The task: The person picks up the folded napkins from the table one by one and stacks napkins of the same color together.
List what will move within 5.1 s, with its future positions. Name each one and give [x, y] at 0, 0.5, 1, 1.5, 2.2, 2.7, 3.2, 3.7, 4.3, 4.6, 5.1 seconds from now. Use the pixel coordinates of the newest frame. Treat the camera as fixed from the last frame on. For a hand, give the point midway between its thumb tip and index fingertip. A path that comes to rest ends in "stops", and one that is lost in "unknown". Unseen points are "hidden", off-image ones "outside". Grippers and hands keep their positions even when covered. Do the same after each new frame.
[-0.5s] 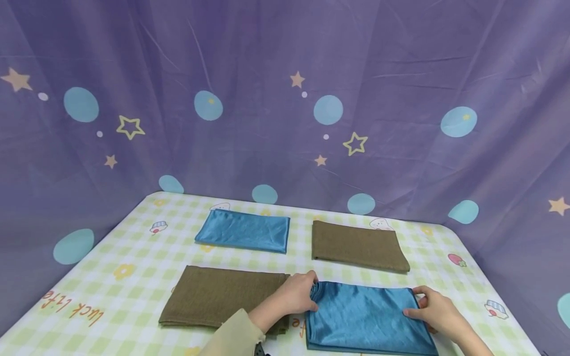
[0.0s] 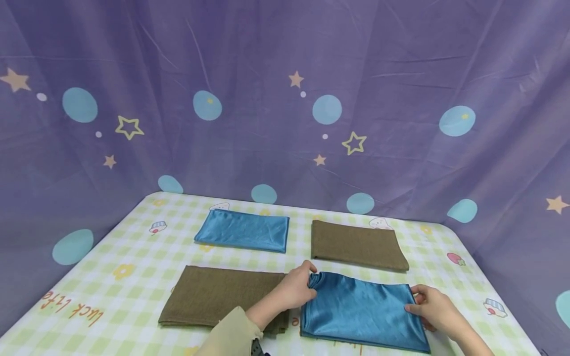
blue satin napkin: [363, 311] [357, 304] [354, 293] [347, 282] [332, 268] [321, 260] [307, 248] [290, 241] [275, 234] [267, 231] [258, 227]
left hand: [309, 282] [306, 270] [304, 263] [298, 255] [283, 245] [271, 235] [257, 224] [243, 218] [230, 211] [223, 208] [215, 204]
right hand: [401, 301] [395, 294] [392, 280] [384, 269] [369, 253] [360, 247] [346, 238] [330, 232] [314, 226] [307, 222] [297, 219]

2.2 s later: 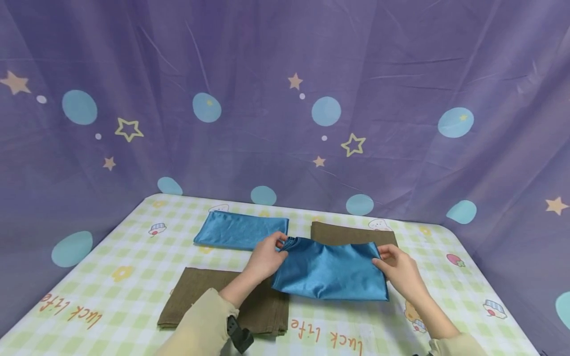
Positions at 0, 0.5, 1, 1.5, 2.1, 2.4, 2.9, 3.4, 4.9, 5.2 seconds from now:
blue satin napkin: [331, 270] [321, 261] [306, 250] [290, 242] [274, 236] [266, 232] [257, 228] [251, 225] [246, 226] [245, 226]
left hand: [282, 246] [270, 236] [256, 226] [242, 219] [229, 213] [222, 210] [214, 206] [211, 202] [206, 205] [205, 205]
right hand: [368, 254] [360, 249] [345, 239] [329, 233] [313, 227] [306, 223] [297, 220] [289, 220] [281, 220] [281, 221]

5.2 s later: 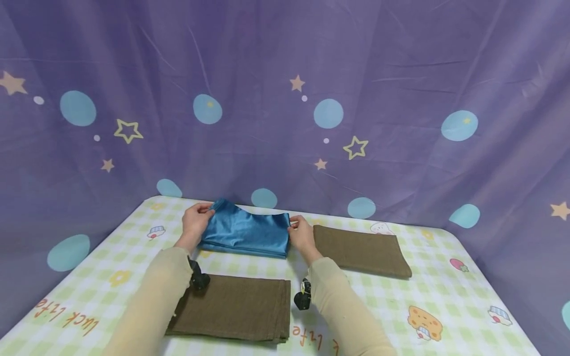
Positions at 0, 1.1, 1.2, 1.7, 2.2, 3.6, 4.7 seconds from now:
left hand: [205, 208] [201, 220] [199, 221] [195, 226] [190, 229] [182, 261] [185, 270]
right hand: [282, 224] [283, 232] [284, 233] [287, 237] [286, 246] [279, 280] [281, 288]

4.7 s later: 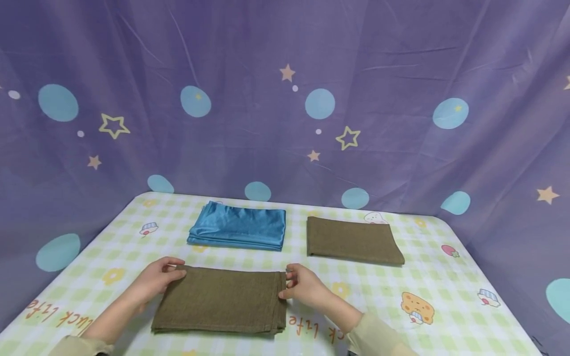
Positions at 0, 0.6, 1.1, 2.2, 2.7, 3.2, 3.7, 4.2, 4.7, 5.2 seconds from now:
brown cloth napkin: [224, 300] [222, 299] [222, 297] [230, 291] [236, 284] [252, 276] [270, 269] [292, 265] [311, 261] [331, 255]
left hand: [178, 266] [178, 265] [180, 261] [185, 256] [186, 253] [199, 251] [215, 248] [237, 252] [255, 262] [275, 253]
right hand: [276, 281] [271, 285] [268, 282] [277, 273] [282, 260] [295, 249] [308, 238] [324, 227] [337, 217] [355, 208]

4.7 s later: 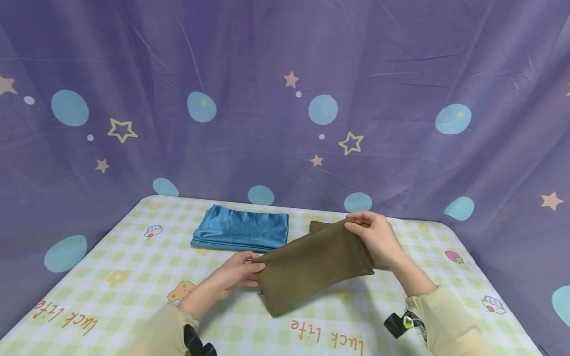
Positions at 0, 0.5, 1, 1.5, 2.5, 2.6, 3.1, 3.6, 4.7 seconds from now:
brown cloth napkin: [313, 265] [334, 259] [350, 253] [357, 247] [354, 240] [355, 240] [354, 242] [354, 243] [358, 237]
left hand: [258, 265] [278, 256] [293, 250] [303, 237] [307, 213] [307, 213] [307, 218] [308, 226] [311, 227]
right hand: [340, 221] [358, 212] [372, 211] [382, 211] [387, 220] [387, 221] [384, 225] [384, 234] [390, 231]

